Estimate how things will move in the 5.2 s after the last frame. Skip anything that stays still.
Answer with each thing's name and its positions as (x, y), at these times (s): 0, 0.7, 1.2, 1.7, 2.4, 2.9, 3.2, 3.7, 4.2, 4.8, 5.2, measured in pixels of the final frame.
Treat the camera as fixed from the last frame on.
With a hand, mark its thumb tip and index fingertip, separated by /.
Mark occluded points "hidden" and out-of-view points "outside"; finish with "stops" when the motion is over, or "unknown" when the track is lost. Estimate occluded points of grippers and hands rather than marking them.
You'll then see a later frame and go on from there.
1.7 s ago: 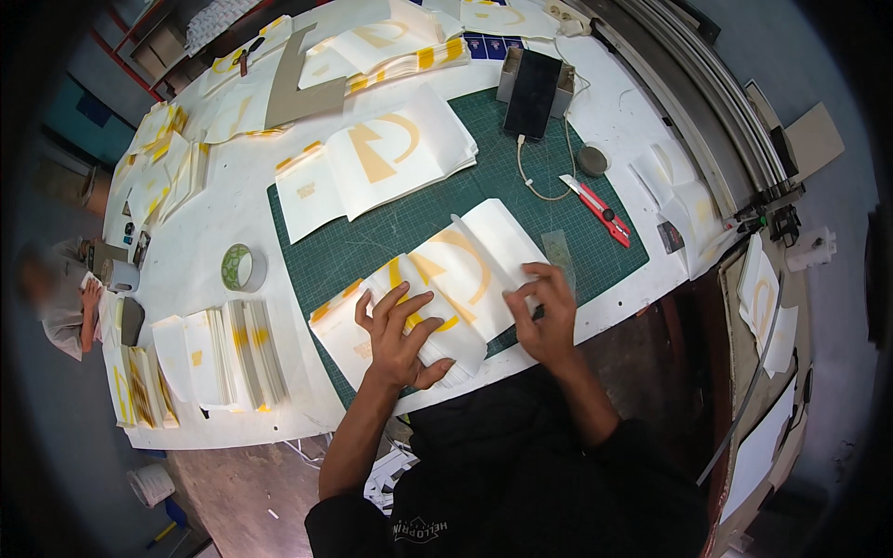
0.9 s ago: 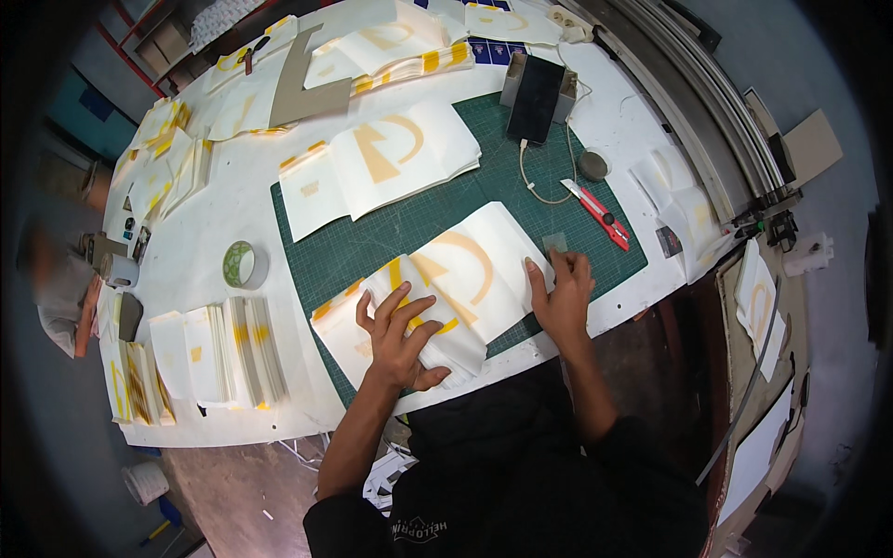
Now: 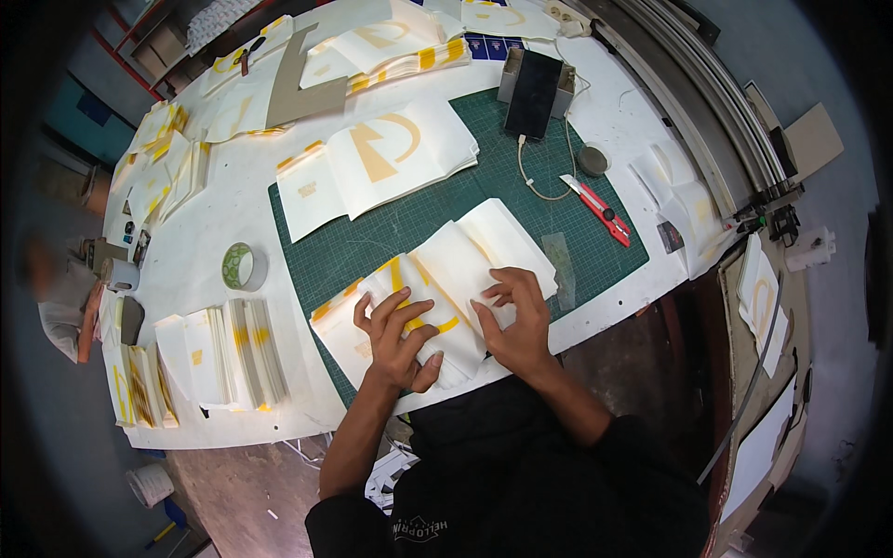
right hand: (480, 303)/(497, 270) (513, 283)/(533, 258) (511, 284)/(522, 279) (478, 306)/(482, 289) (526, 270)/(544, 252) (544, 267)/(546, 258) (514, 293)/(519, 289) (467, 326)/(473, 296) (522, 271)/(540, 255) (541, 264)/(548, 258) (508, 295)/(518, 296)

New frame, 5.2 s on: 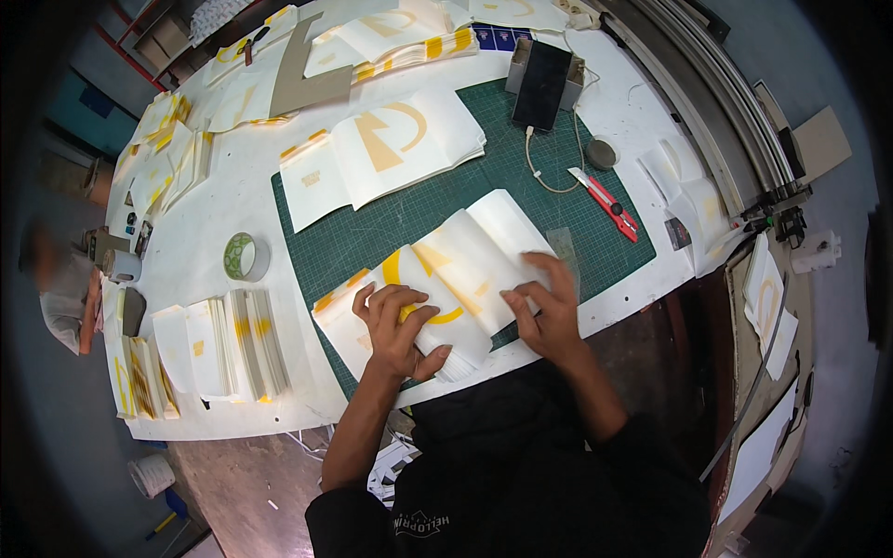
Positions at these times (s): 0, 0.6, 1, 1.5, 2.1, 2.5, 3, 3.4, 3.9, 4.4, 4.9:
left hand: (449, 344)/(432, 311) (443, 334)/(436, 307) (445, 344)/(433, 318) (439, 335)/(432, 319) (443, 340)/(425, 317) (454, 332)/(436, 276) (453, 330)/(435, 271) (453, 325)/(422, 263) (450, 320)/(423, 270) (448, 316)/(398, 250) (451, 337)/(439, 308)
right hand: (514, 288)/(524, 289) (467, 338)/(468, 314) (542, 253)/(562, 240) (531, 269)/(542, 257) (473, 309)/(481, 271) (457, 322)/(451, 282) (440, 330)/(438, 256) (427, 332)/(415, 266) (456, 386)/(452, 325) (453, 394)/(453, 345) (508, 312)/(518, 289)

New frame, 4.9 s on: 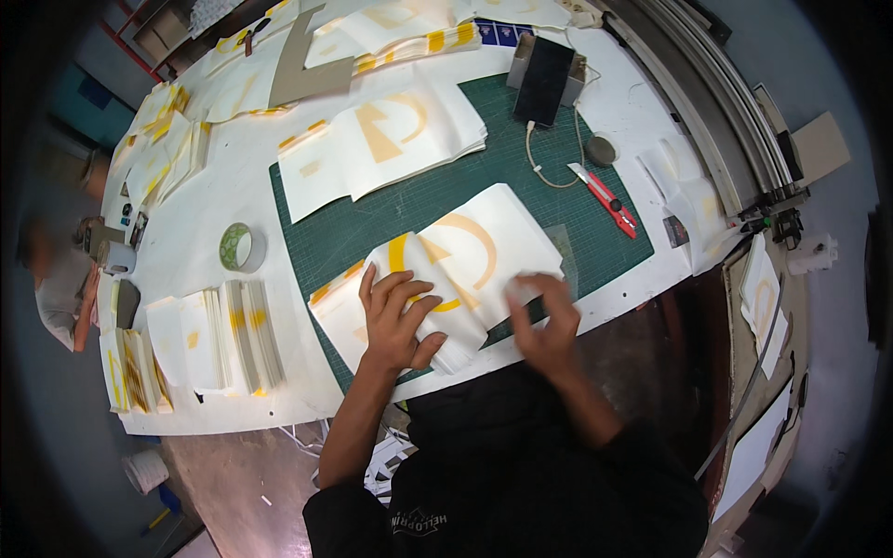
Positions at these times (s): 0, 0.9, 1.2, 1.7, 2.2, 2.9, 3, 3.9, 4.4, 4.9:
left hand: (449, 330)/(437, 302) (448, 327)/(434, 300) (448, 327)/(434, 300) (446, 329)/(433, 303) (444, 327)/(441, 297) (449, 334)/(444, 302) (449, 334)/(445, 298) (440, 320)/(436, 282) (428, 310)/(429, 278) (430, 310)/(414, 261)
right hand: (507, 306)/(517, 282) (546, 252)/(551, 243) (549, 254)/(552, 246) (493, 286)/(498, 273) (459, 345)/(456, 319) (530, 257)/(551, 238) (526, 259)/(549, 237) (479, 312)/(483, 310) (462, 341)/(461, 332) (453, 349)/(455, 336)

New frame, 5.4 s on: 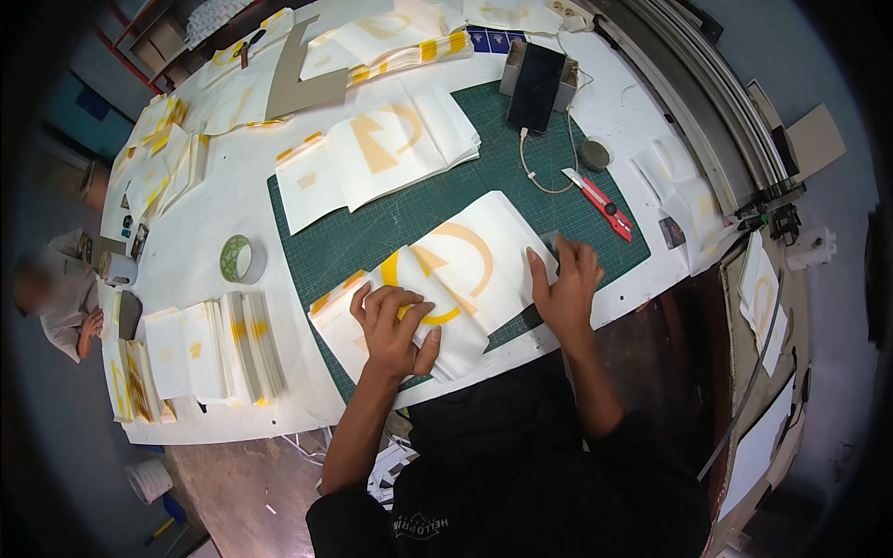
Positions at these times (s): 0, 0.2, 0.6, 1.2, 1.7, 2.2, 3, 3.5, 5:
left hand: (436, 330)/(429, 306) (433, 330)/(429, 307) (435, 330)/(429, 307) (434, 329)/(430, 306) (431, 330)/(436, 302) (445, 344)/(429, 316) (431, 323)/(400, 273) (430, 316)/(417, 278) (423, 321)/(420, 300)
right hand: (531, 261)/(550, 245) (532, 261)/(549, 247) (545, 258)/(549, 249) (495, 291)/(507, 281) (457, 343)/(459, 322) (516, 282)/(532, 262) (445, 359)/(444, 320) (437, 362)/(441, 312) (513, 277)/(522, 274)

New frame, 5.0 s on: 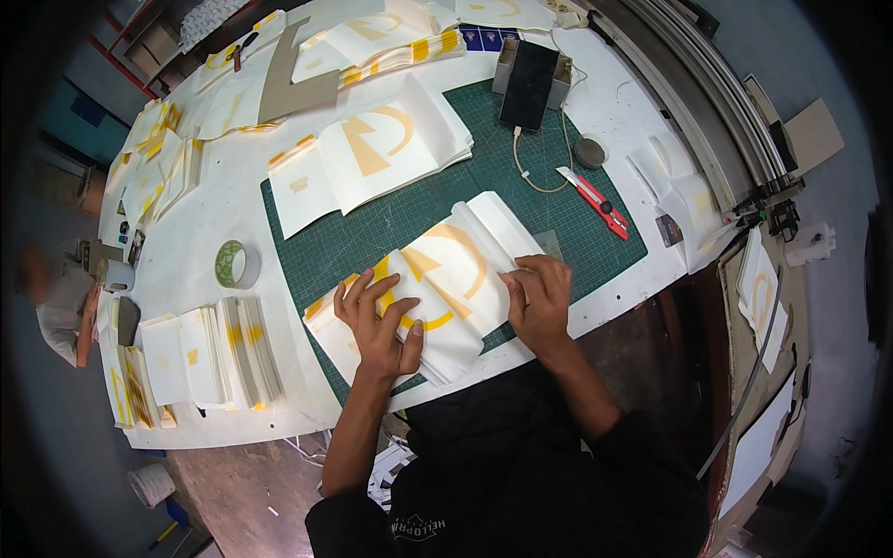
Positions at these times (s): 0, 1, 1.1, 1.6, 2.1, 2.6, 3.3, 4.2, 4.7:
left hand: (417, 324)/(413, 304) (419, 324)/(415, 303) (419, 323)/(416, 303) (419, 324)/(416, 303) (420, 324)/(418, 303) (421, 336)/(420, 309) (423, 331)/(414, 312) (434, 352)/(415, 319) (423, 328)/(395, 293)
right hand: (507, 278)/(516, 275) (494, 292)/(515, 266) (514, 272)/(529, 256) (504, 284)/(510, 275) (483, 301)/(494, 285) (522, 270)/(544, 248) (487, 296)/(497, 280) (520, 270)/(544, 248) (525, 265)/(547, 247)

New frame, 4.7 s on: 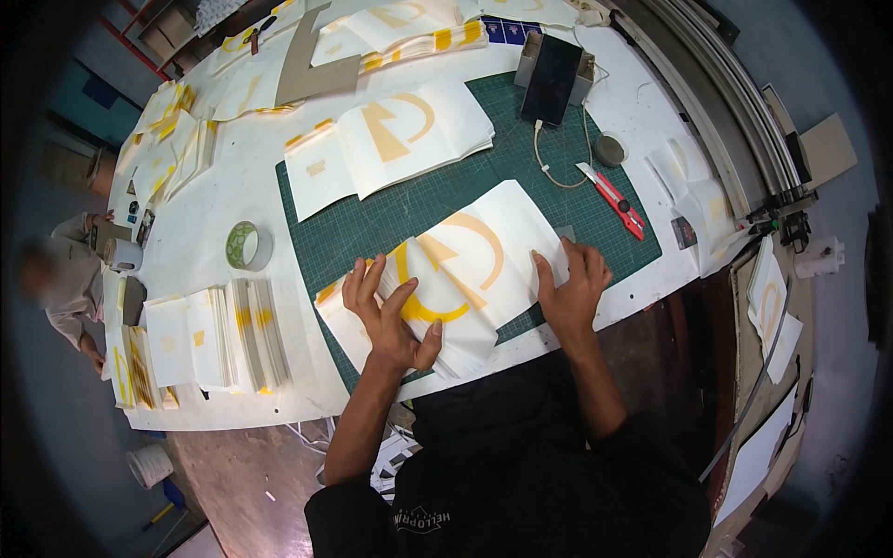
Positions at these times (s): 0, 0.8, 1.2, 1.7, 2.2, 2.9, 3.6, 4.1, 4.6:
left hand: (437, 317)/(410, 280) (436, 317)/(417, 282) (439, 318)/(419, 282) (437, 320)/(434, 283) (444, 326)/(426, 306) (440, 318)/(425, 305) (442, 320)/(427, 305) (443, 320)/(428, 305) (437, 320)/(433, 296)
right hand: (541, 260)/(564, 242) (554, 260)/(560, 251) (502, 300)/(506, 288) (469, 341)/(469, 329) (545, 260)/(563, 244) (541, 269)/(548, 268) (542, 264)/(542, 247) (508, 291)/(513, 276) (469, 338)/(470, 311)

